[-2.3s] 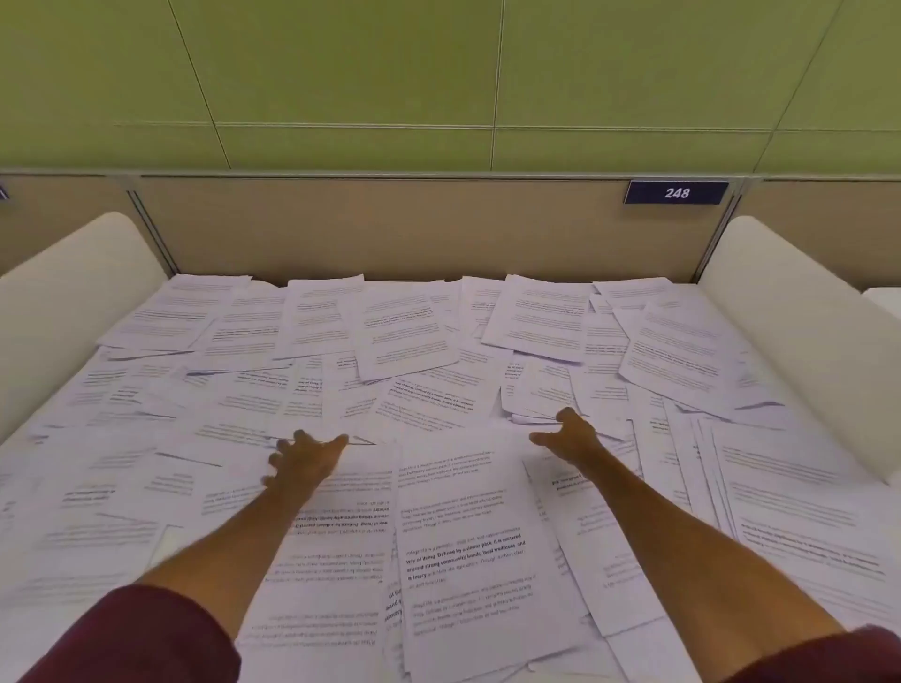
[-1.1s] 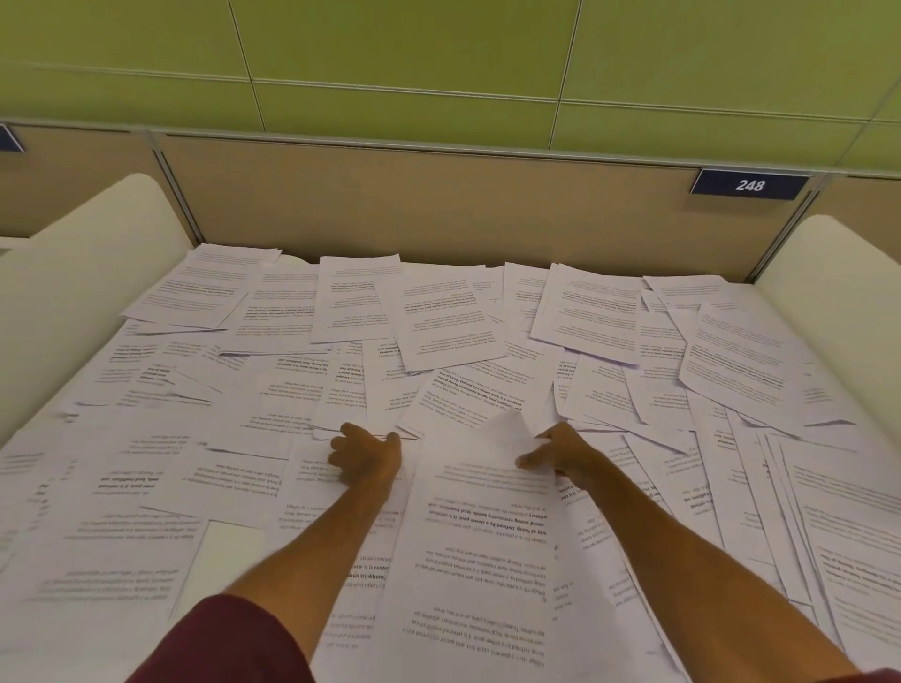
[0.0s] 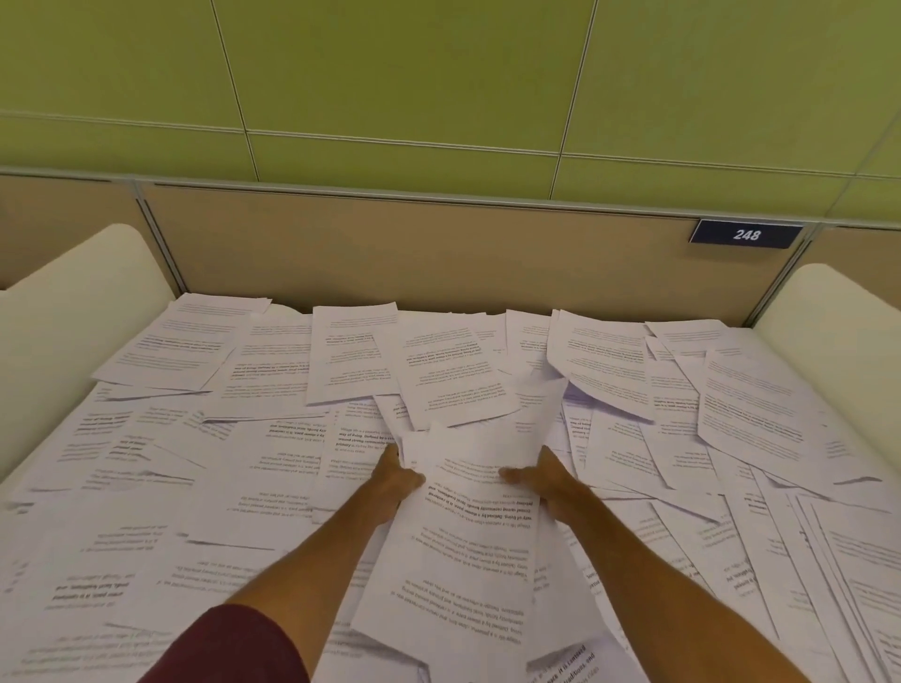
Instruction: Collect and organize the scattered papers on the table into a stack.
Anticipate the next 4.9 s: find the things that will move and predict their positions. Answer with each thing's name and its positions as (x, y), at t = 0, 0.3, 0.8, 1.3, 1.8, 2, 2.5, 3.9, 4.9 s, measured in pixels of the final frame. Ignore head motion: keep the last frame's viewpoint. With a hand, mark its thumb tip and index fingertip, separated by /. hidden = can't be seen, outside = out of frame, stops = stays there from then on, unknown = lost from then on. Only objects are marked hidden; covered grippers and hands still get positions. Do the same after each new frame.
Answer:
main stack of printed papers: (465, 535) (461, 524) (478, 526) (501, 472) (540, 294) (541, 316) (450, 499) (445, 489) (491, 502)
small bunch of printed sheets: hidden hidden hidden hidden hidden hidden (626, 449) (558, 441) (537, 395)
left hand: (423, 483)/(410, 456) (417, 473)/(424, 461) (435, 477)/(446, 463) (466, 415)/(470, 393) (497, 302)/(488, 284) (500, 313)/(491, 298) (424, 456)/(418, 436) (404, 447)/(403, 427) (455, 461)/(456, 442)
right hand: (499, 479)/(510, 458) (498, 477)/(497, 446) (508, 468)/(517, 450) (546, 418)/(543, 399) (585, 310)/(588, 290) (586, 318)/(581, 308) (634, 434)/(666, 435) (558, 453)/(595, 416) (558, 445)/(562, 398)

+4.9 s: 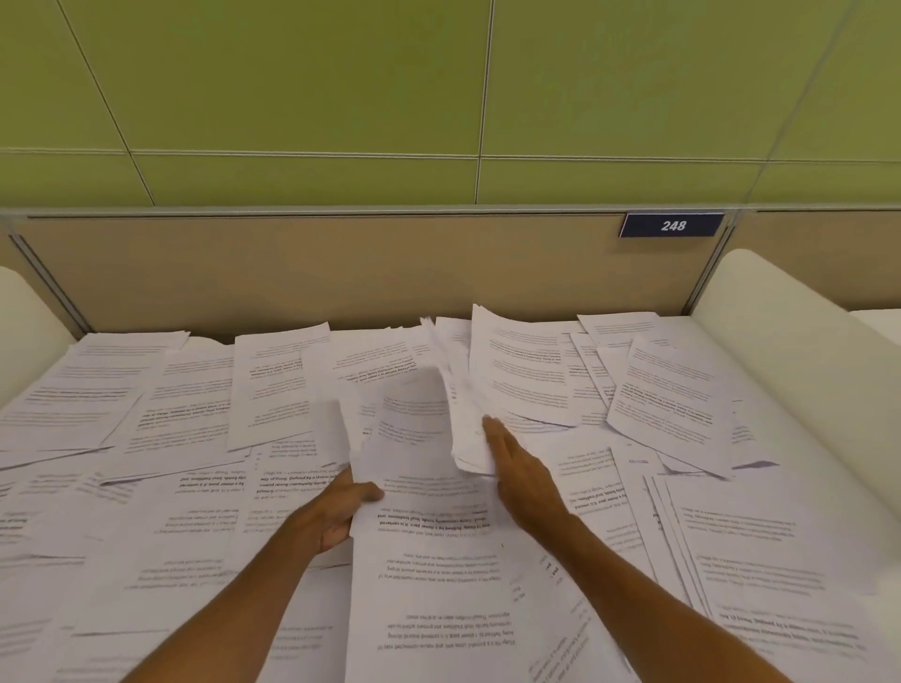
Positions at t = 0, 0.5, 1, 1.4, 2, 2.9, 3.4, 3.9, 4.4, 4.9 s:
main stack of printed papers: (429, 535) (443, 541) (433, 533) (450, 528) (443, 521) (455, 517) (378, 482) (271, 422) (259, 430) (315, 527)
small bunch of printed sheets: (467, 415) (444, 471) hidden hidden hidden hidden hidden hidden hidden hidden
printed paper sheet: (524, 369) (524, 369) (529, 368) (498, 399) (494, 406) (503, 408) (464, 384) hidden hidden hidden
loose bunch of printed sheets: (676, 403) (676, 403) (676, 403) (676, 403) (673, 403) (602, 405) (615, 307) (595, 271) (521, 294) (428, 400)
left hand: (385, 497)/(389, 473) (401, 502)/(397, 471) (382, 511)/(387, 481) (416, 470)/(406, 458) (393, 505)/(389, 479) (426, 498)/(416, 470) (340, 477)/(324, 451) (214, 428)/(192, 397) (180, 435)/(178, 405) (269, 545)/(270, 513)
right hand: (492, 467)/(492, 416) (494, 475)/(508, 433) (497, 442)/(514, 412) (477, 502)/(478, 476) (712, 446)/(776, 446) (628, 437)/(630, 415) (633, 367)/(630, 345) (603, 304)/(598, 280) (543, 281)/(534, 273) (462, 385)/(454, 371)

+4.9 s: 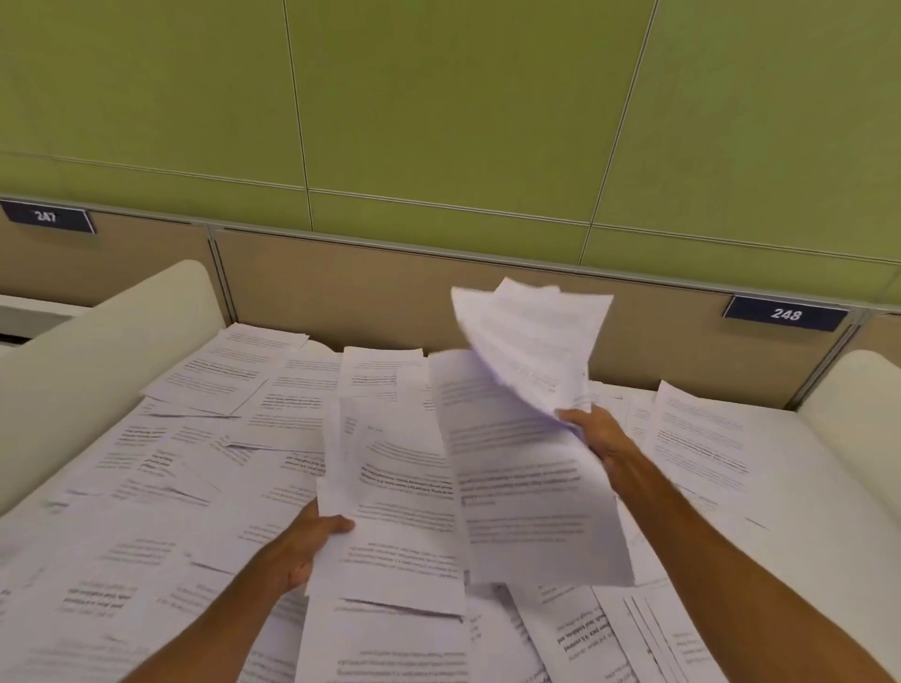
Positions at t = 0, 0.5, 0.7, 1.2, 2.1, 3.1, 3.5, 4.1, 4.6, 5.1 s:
main stack of printed papers: (391, 528) (361, 560) (409, 558) (409, 525) (391, 543) (402, 500) (466, 316) (464, 389) (453, 396) (445, 406)
loose bunch of printed sheets: (528, 430) (470, 518) (436, 523) hidden hidden hidden hidden hidden hidden hidden
thin bunch of printed sheets: hidden (514, 436) (514, 436) (514, 436) (528, 416) hidden hidden hidden hidden hidden
left hand: (353, 532)/(356, 505) (357, 504)/(372, 507) (343, 484)/(372, 497) (356, 543)/(364, 515) (285, 468)/(325, 494) (337, 527)/(340, 482) (392, 363)/(388, 336) (416, 385)/(387, 361) (411, 364)/(381, 334) (406, 410)/(384, 381)
right hand: (551, 427)/(545, 413) (503, 497)/(503, 471) (491, 531)/(492, 501) (515, 490)/(539, 481) (569, 462)/(566, 447) (447, 486)/(455, 470) (503, 357)/(505, 339) (499, 388)/(512, 374) (494, 359)/(521, 340) (472, 422)/(480, 407)

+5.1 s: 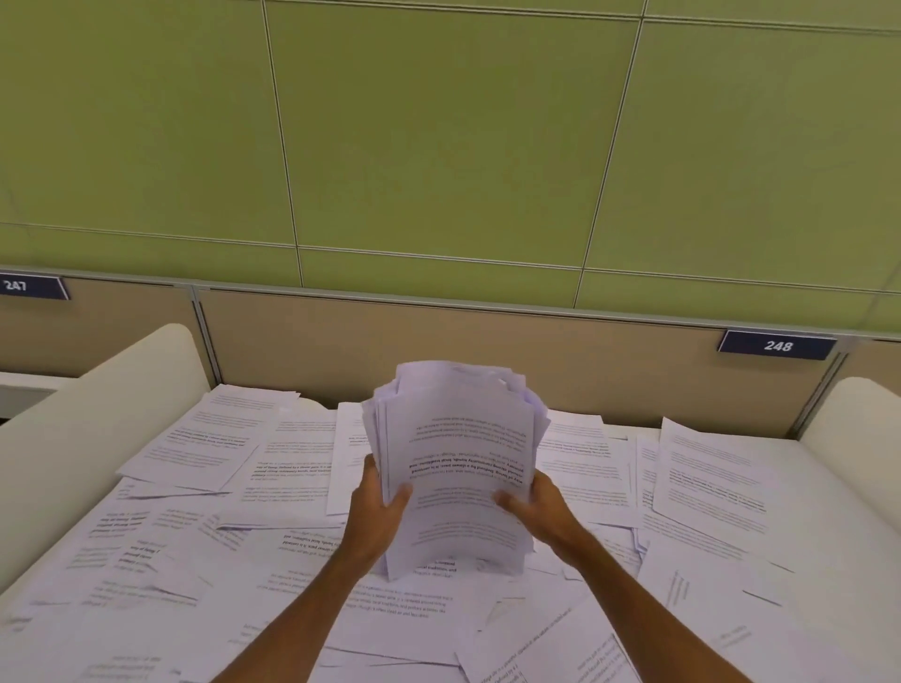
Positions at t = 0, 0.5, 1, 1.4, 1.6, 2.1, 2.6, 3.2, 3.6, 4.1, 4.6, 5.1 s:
main stack of printed papers: (458, 472) (492, 510) (532, 625) outside outside outside outside outside outside outside outside outside
left hand: (416, 480)/(391, 449) (426, 500)/(434, 465) (459, 621)/(467, 563) outside/(473, 623) outside/(489, 645) outside outside outside outside outside outside outside
right hand: (488, 488)/(493, 469) (530, 500)/(535, 479) (629, 603)/(631, 600) outside outside outside outside/(859, 659) outside/(824, 676) outside/(820, 681) outside/(792, 652) outside/(774, 660) outside

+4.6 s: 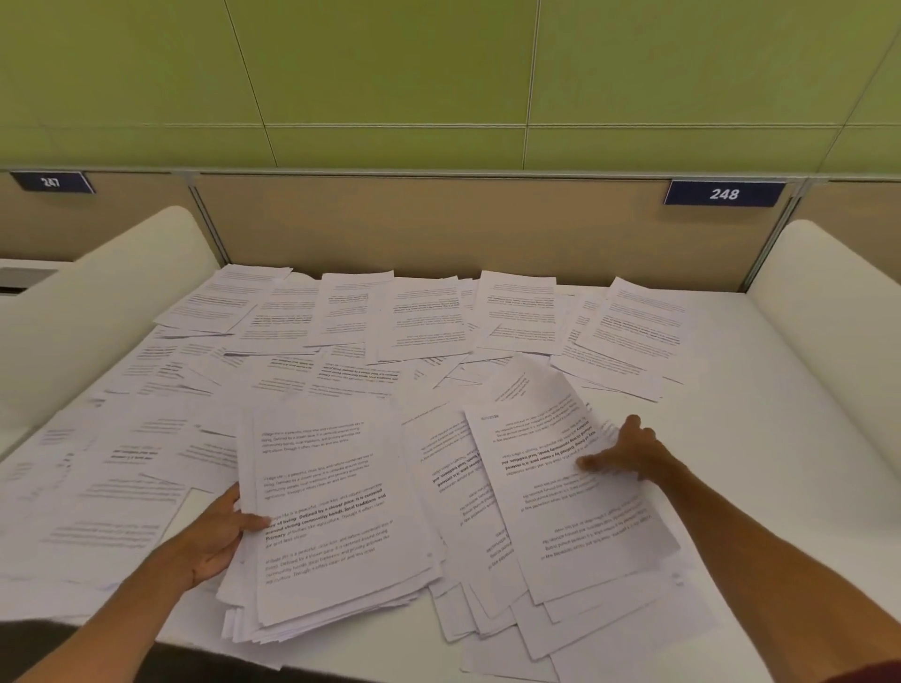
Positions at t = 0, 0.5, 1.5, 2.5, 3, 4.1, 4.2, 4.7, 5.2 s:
main stack of printed papers: (331, 514) (342, 511) (349, 511) (357, 491) (408, 502) (502, 344) (498, 347) (522, 321) (528, 345)
fanned pile of printed sheets: (556, 500) (565, 504) (538, 518) (529, 471) hidden hidden hidden hidden hidden
left hand: (272, 528)/(277, 484) (281, 517)/(295, 476) (287, 516)/(301, 475) (331, 483)/(348, 457) (343, 487)/(361, 463) (458, 329)/(448, 306) (457, 330)/(451, 309) (474, 312)/(456, 289) (491, 302)/(464, 279)
right hand: (576, 467)/(627, 428) (583, 433)/(614, 440) (551, 494)/(560, 480) (547, 465)/(541, 439) (442, 464)/(441, 462) (550, 328)/(586, 306) (554, 324)/(579, 301) (569, 308)/(594, 286) (575, 303)/(608, 291)

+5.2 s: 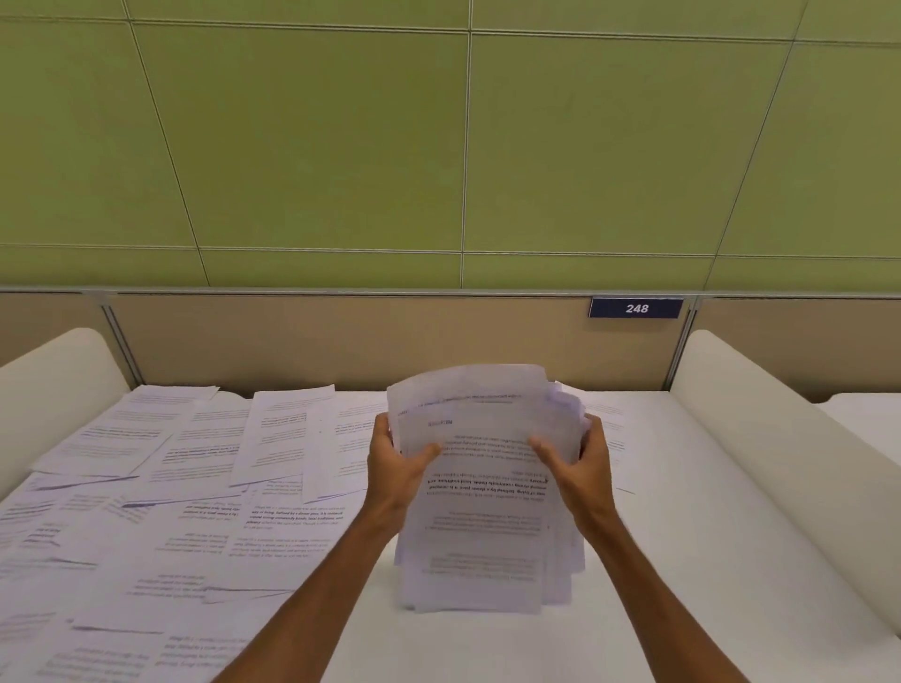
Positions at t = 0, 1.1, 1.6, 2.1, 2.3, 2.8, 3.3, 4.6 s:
main stack of printed papers: (486, 486) (476, 616) (452, 656) (462, 660) (470, 636) (502, 431) (507, 464) (508, 462)
left hand: (444, 440)/(414, 415) (425, 521)/(414, 533) (367, 561)/(392, 593) (424, 649)/(425, 615) (441, 604)/(435, 567) (465, 417)/(446, 389) (473, 452)/(453, 437) (456, 458)/(457, 438)
right hand: (529, 439)/(559, 424) (536, 547)/(534, 537) (532, 615)/(523, 595) (517, 630)/(509, 595) (522, 614)/(520, 555) (549, 431)/(557, 406) (554, 455)/(559, 447) (554, 470)/(560, 443)

